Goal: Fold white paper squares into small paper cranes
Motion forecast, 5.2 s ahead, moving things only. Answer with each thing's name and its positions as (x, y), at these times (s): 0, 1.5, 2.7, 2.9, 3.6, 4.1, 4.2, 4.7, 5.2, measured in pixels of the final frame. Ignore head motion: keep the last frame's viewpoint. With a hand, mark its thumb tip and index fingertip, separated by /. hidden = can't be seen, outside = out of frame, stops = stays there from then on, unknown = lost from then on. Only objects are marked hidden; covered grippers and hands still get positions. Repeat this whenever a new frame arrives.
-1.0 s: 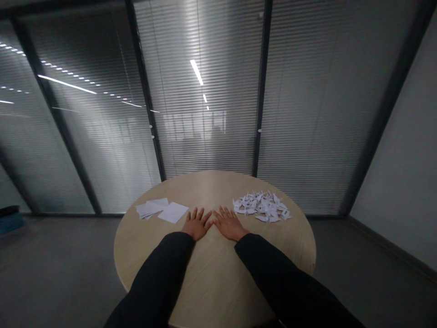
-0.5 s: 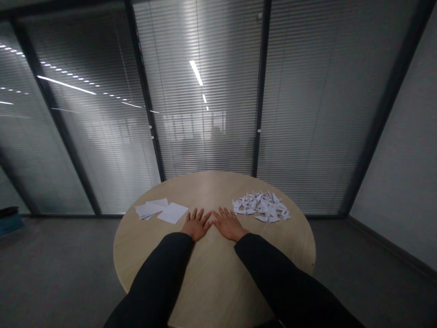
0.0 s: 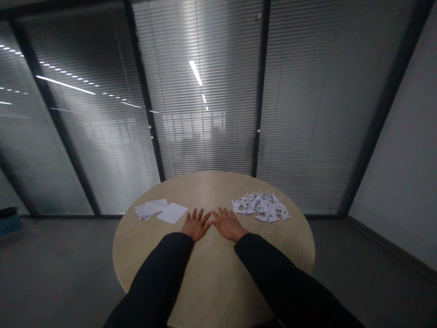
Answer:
white paper square: (172, 213) (172, 213) (169, 213) (168, 213) (154, 210) (148, 208) stops

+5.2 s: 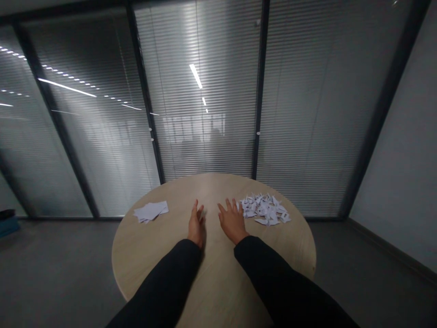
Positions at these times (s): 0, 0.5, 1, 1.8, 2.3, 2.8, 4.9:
white paper crane: hidden hidden hidden (261, 219) (264, 220) (291, 226) (286, 221)
right hand: (220, 213)/(219, 205) (229, 213)/(230, 206) (228, 210)/(227, 210) (267, 217)/(269, 221) (273, 218)/(272, 222) (300, 225)/(302, 232) (284, 207)/(287, 207)

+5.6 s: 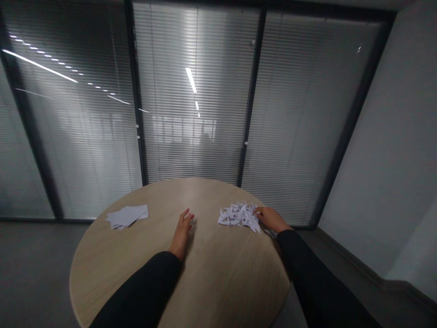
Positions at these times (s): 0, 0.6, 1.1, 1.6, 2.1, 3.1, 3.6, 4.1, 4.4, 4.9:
right hand: (258, 214)/(253, 213) (256, 213)/(255, 216) (258, 214)/(257, 217) (258, 210)/(256, 207) (256, 213)/(255, 216) (260, 221)/(256, 223) (263, 220)/(259, 222) unknown

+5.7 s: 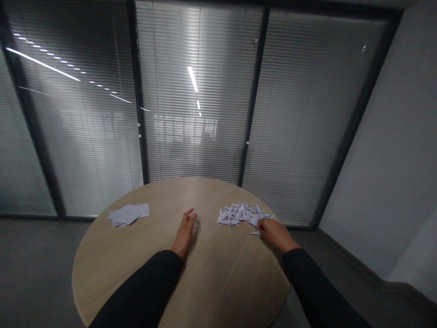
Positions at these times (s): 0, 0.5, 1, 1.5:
right hand: (262, 227)/(259, 231) (268, 211)/(264, 209) (233, 220)/(232, 218) (244, 215)/(243, 216)

